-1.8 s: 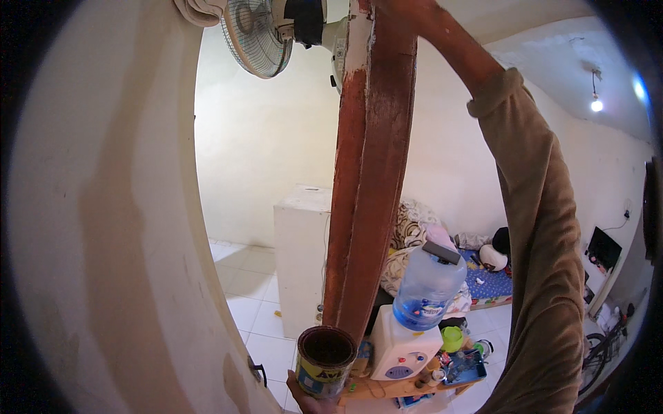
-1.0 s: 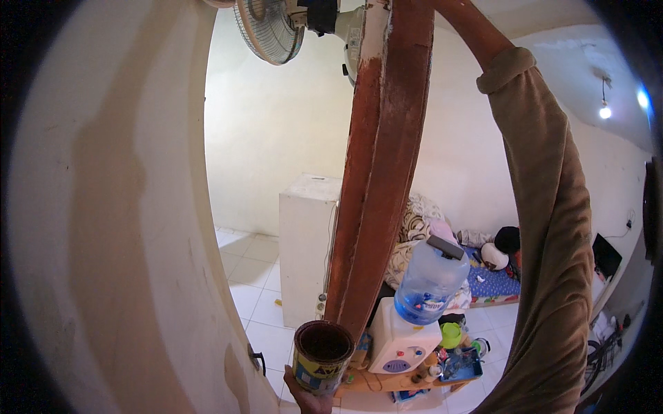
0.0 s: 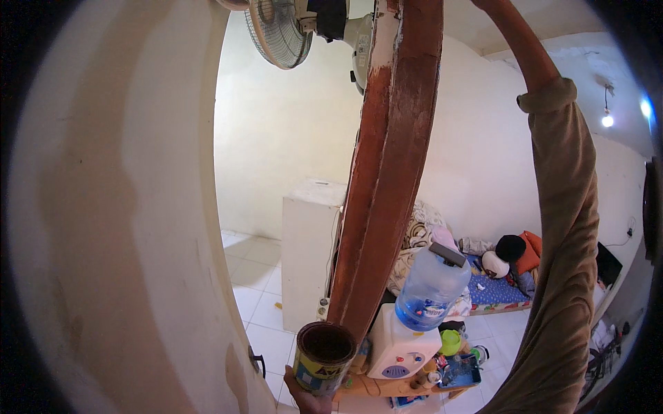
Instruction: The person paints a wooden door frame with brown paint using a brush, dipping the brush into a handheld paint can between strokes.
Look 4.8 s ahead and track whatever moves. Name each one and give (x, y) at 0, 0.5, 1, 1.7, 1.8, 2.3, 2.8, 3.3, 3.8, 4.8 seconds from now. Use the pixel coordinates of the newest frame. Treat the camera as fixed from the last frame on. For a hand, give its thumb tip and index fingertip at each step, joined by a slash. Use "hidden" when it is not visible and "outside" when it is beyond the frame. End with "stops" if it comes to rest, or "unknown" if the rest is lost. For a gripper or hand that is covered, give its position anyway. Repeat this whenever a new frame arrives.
yellow can of brown paint: (323, 358) (322, 357) (324, 357) (322, 361) (324, 360) (325, 356) (340, 354) (340, 353) (343, 352) (333, 358)
paintbrush with orange handle: hidden hidden hidden hidden hidden (447, 53) (360, 327) (379, 306) (378, 320) (427, 26)
right hand: outside outside outside outside outside (433, 43)/(428, 59) (359, 331)/(357, 321) (390, 287)/(388, 288) (409, 297)/(400, 310) (450, 11)/(449, 13)

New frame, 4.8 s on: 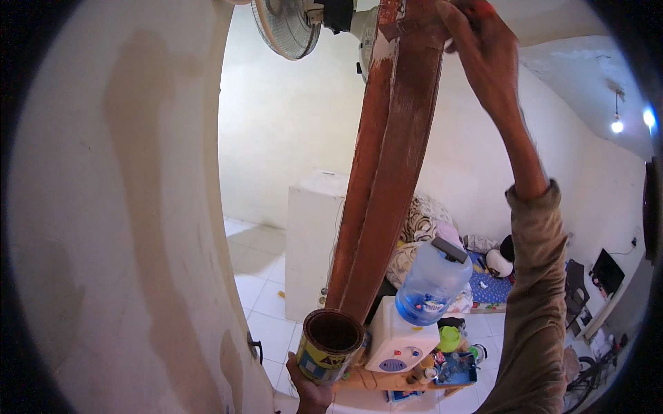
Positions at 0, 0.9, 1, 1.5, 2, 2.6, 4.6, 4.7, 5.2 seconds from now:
paintbrush with orange handle: (427, 19) (403, 23) (402, 25) (397, 35) (390, 48) (370, 91) hidden hidden hidden
left hand: (290, 354)/(314, 339) (286, 355)/(307, 340) (290, 354)/(313, 339) (289, 352)/(313, 338) (286, 352)/(309, 337) (283, 353)/(310, 339) (285, 353)/(303, 338) stops
right hand: (449, 3)/(450, 6) (409, 14)/(422, 15) outside outside (390, 37)/(405, 35) (375, 97)/(379, 90) outside outside outside

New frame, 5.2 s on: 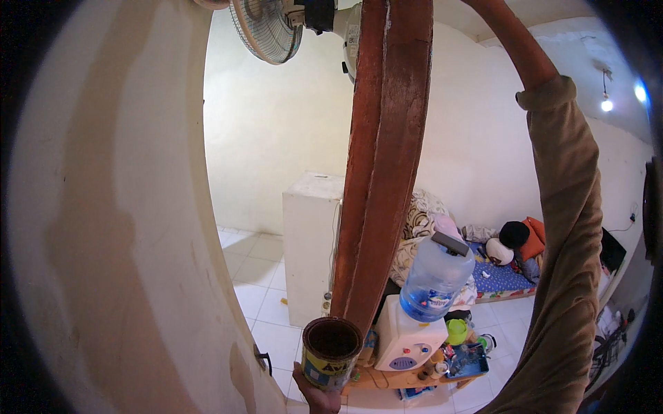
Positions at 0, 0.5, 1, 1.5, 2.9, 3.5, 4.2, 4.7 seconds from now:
paintbrush with orange handle: hidden hidden hidden hidden (375, 16) (372, 83) (365, 175) (361, 192)
right hand: outside outside outside outside (380, 12)/(386, 10) outside (373, 190)/(367, 179) (388, 221)/(367, 205)

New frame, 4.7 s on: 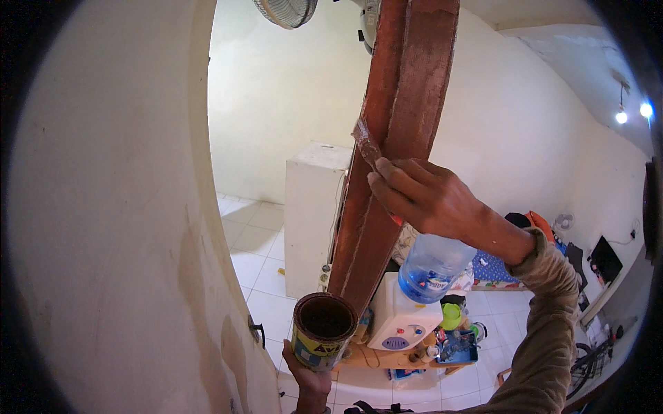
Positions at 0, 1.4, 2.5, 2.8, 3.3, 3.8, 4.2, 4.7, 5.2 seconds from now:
yellow can of brown paint: (322, 332) (324, 331) (326, 335) (323, 337) (319, 340) (317, 341) (318, 349) (332, 357) (331, 359)
paintbrush with orange handle: (375, 160) (384, 117) (389, 58) (365, 248) (391, 117) (364, 229) (430, 282) (442, 289) (446, 268)
left hand: (283, 343)/(307, 325) (286, 341)/(307, 323) (285, 344)/(309, 325) (282, 348)/(306, 328) (281, 350)/(297, 331) (281, 350)/(297, 330) (284, 358)/(300, 340) (293, 363)/(312, 343) (296, 367)/(316, 348)
right hand: (401, 193)/(381, 174) (399, 134)/(390, 120) (396, 67)/(401, 56) (376, 278)/(365, 266) (394, 142)/(389, 122) (370, 245)/(370, 233) (446, 281)/(437, 277) (461, 290)/(457, 283) (402, 71)/(420, 77)

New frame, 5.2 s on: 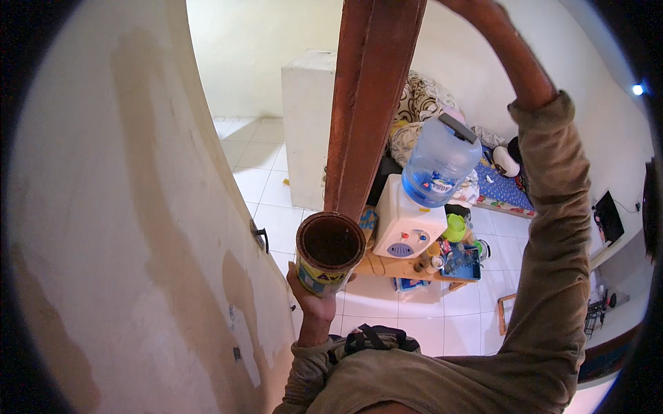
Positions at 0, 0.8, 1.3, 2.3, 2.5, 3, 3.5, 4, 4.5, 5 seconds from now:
yellow can of brown paint: (328, 255) (336, 245) (342, 242) (333, 241) (337, 240) (338, 239) (336, 239) (338, 235) stops
paintbrush with orange handle: (440, 143) (441, 96) outside (404, 39) outside (412, 34) (398, 83) hidden hidden (451, 66)
left hand: (293, 265)/(312, 243) (300, 253)/(325, 231) (304, 250)/(328, 229) (297, 248)/(321, 226) (302, 248)/(323, 229) (296, 248)/(320, 228) (303, 246)/(324, 226) (304, 245)/(326, 224) (304, 242)/(324, 224) (304, 245)/(327, 229)
right hand: outside (453, 90)/(451, 90) outside (410, 64)/(401, 51) outside (418, 45)/(414, 37) (413, 80)/(402, 66) unknown

